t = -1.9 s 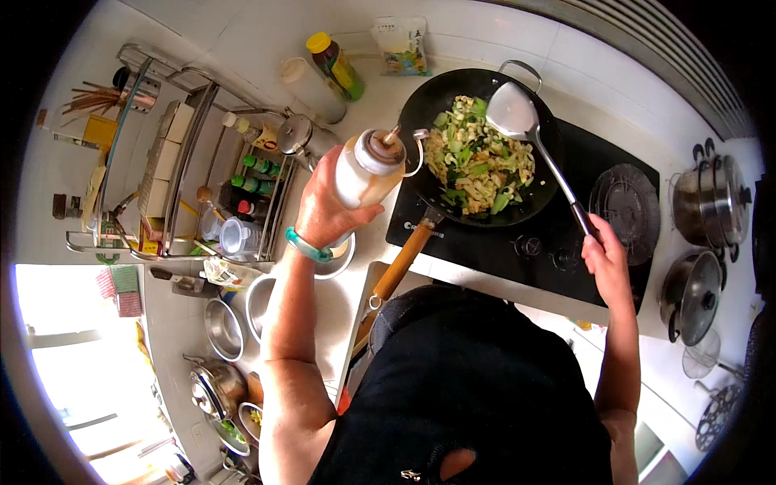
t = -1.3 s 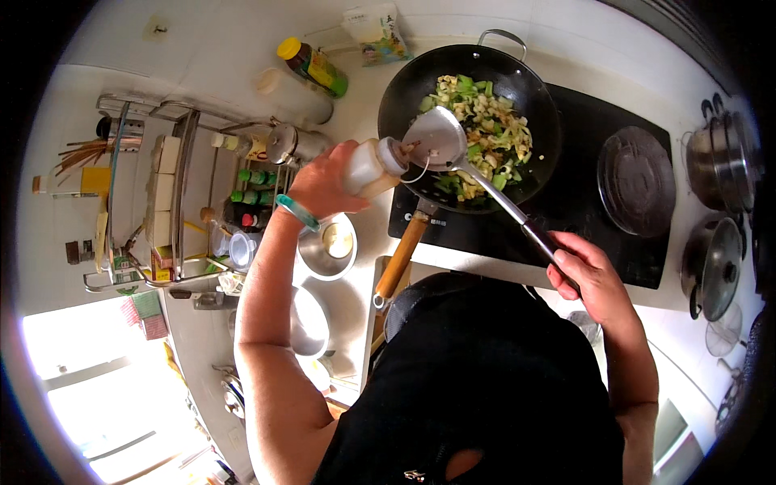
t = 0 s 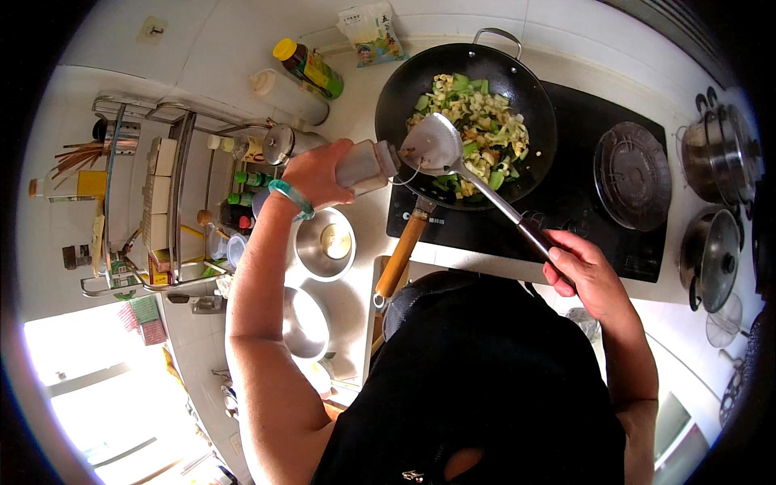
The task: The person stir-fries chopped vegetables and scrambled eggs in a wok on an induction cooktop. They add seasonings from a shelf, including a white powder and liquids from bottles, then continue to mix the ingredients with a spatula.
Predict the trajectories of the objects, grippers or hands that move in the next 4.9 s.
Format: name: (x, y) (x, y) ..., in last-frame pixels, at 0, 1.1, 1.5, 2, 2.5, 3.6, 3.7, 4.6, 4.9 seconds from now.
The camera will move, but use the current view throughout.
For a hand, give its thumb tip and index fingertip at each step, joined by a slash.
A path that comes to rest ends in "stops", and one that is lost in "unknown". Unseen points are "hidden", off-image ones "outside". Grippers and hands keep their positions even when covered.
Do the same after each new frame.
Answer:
translucent squeeze bottle of dark sauce: (361, 167) (362, 160) (286, 164) (212, 200) (214, 195) (279, 191) stops
metal spatula with dark handle: (475, 181) (478, 178) (529, 118) (492, 115) (537, 131) (503, 170) (524, 171) (553, 102) (535, 112)
left hand: (349, 196)/(348, 150) (351, 190)/(346, 141) (309, 175)/(270, 138) (229, 193)/(195, 193) (229, 190)/(198, 186) (288, 190)/(256, 188) (286, 191)/(255, 190) (247, 175)/(235, 185) (245, 177)/(241, 185)
right hand: (551, 250)/(537, 239) (552, 242)/(537, 232) (578, 196)/(574, 178) (561, 189)/(555, 168) (603, 215)/(599, 188) (590, 229)/(572, 192) (618, 236)/(601, 198) (634, 177)/(626, 146) (615, 178)/(608, 148)

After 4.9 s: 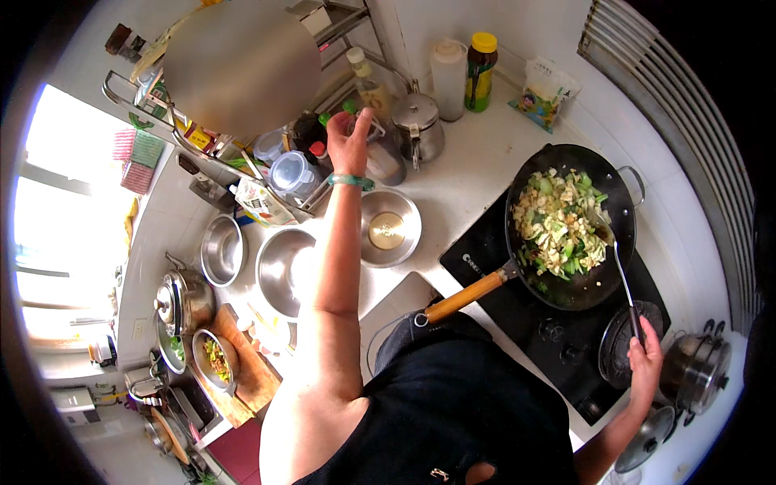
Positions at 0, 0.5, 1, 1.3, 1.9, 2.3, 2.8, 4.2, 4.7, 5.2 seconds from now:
translucent squeeze bottle of dark sauce: (377, 153) (383, 155) (382, 152) (380, 147) (374, 136) (377, 137) (334, 99) (324, 87) (339, 88) (339, 88)
metal spatula with dark handle: (618, 262) (616, 266) (601, 276) (586, 273) (586, 273) (586, 273) (586, 273) (587, 282) (638, 275) (591, 261)
left hand: (365, 113)/(348, 115) (364, 113)/(354, 119) (370, 122)/(347, 113) (399, 147)/(345, 112) (398, 152)/(363, 118) (402, 153)/(364, 120) (368, 121)/(323, 82) (328, 80)/(318, 82) (396, 180)/(396, 170) (458, 318)/(455, 291)
right hand: (632, 343)/(641, 320) (628, 344)/(636, 321) (598, 355)/(611, 326) (596, 246)/(596, 225) (373, 116)/(379, 111) (373, 120)/(381, 115) (437, 114)/(436, 69) (563, 361)/(596, 331) (632, 339)/(638, 326) (606, 309)/(603, 300)

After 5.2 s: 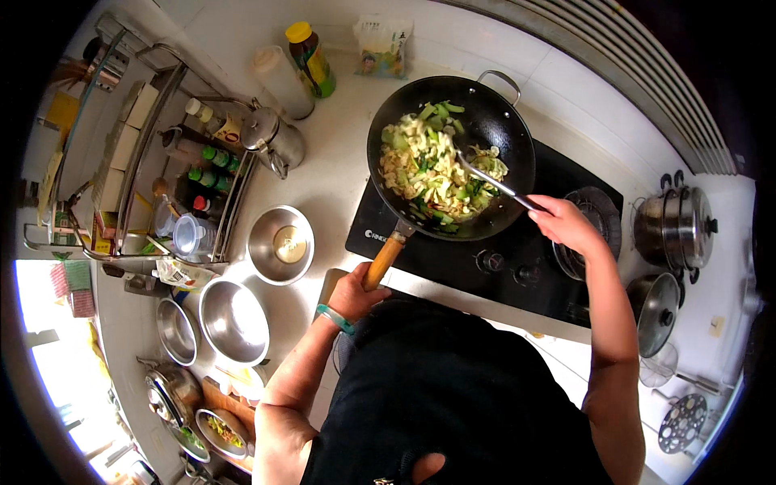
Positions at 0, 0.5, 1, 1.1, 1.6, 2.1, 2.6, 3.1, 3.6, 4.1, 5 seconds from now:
metal spatula with dark handle: (485, 178) (493, 135) (501, 203) (530, 212) (509, 196) (492, 174) (522, 161) (466, 192) (502, 231) (485, 163) (499, 215)
right hand: (531, 216)/(524, 208) (541, 170)/(535, 163) (584, 247)/(566, 214) (609, 270)/(595, 232) (558, 250)/(554, 219) (535, 203)/(524, 202) (576, 213)/(571, 182) (548, 237)/(528, 205) (564, 282)/(555, 250) (521, 222)/(518, 190) (579, 249)/(567, 221)

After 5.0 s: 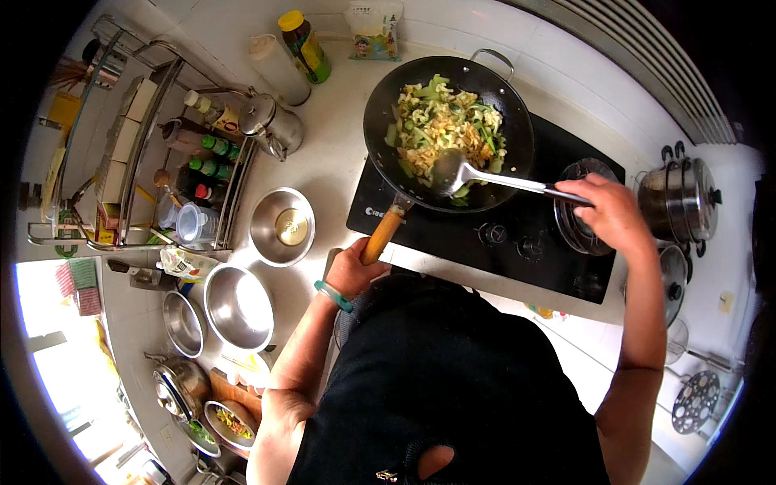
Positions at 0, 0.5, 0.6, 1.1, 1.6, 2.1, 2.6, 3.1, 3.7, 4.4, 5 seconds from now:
metal spatula with dark handle: (495, 179) (498, 175) (505, 169) (538, 160) (515, 121) (510, 109) (462, 156) (529, 193) (515, 143) (500, 98) (500, 176)
right hand: (580, 213)/(565, 184) (557, 222)/(551, 196) (567, 218)/(561, 190) (584, 215)/(582, 196) (563, 159)/(554, 154) (571, 148)/(564, 135) (558, 180)/(533, 154) (595, 241)/(584, 208) (567, 194)/(563, 178) (552, 143)/(546, 130) (597, 214)/(575, 185)

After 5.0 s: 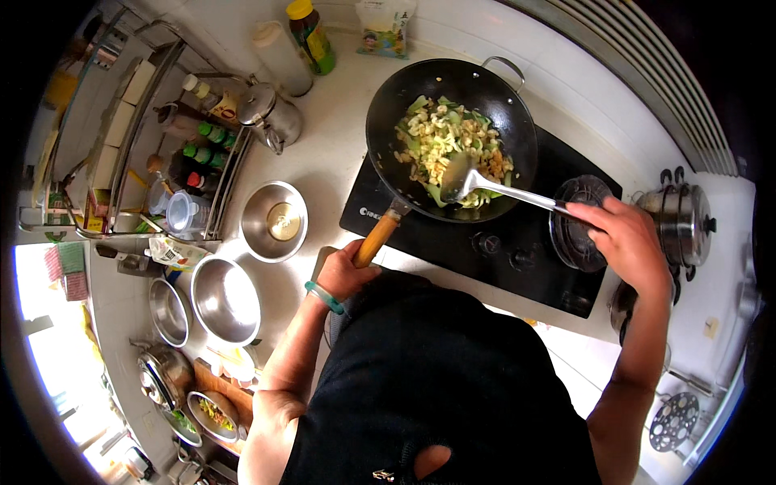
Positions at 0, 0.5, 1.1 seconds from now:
metal spatula with dark handle: (502, 190) (515, 174) (535, 185)
right hand: (595, 238)/(577, 208) (577, 236)/(571, 204) (594, 236)/(585, 206)

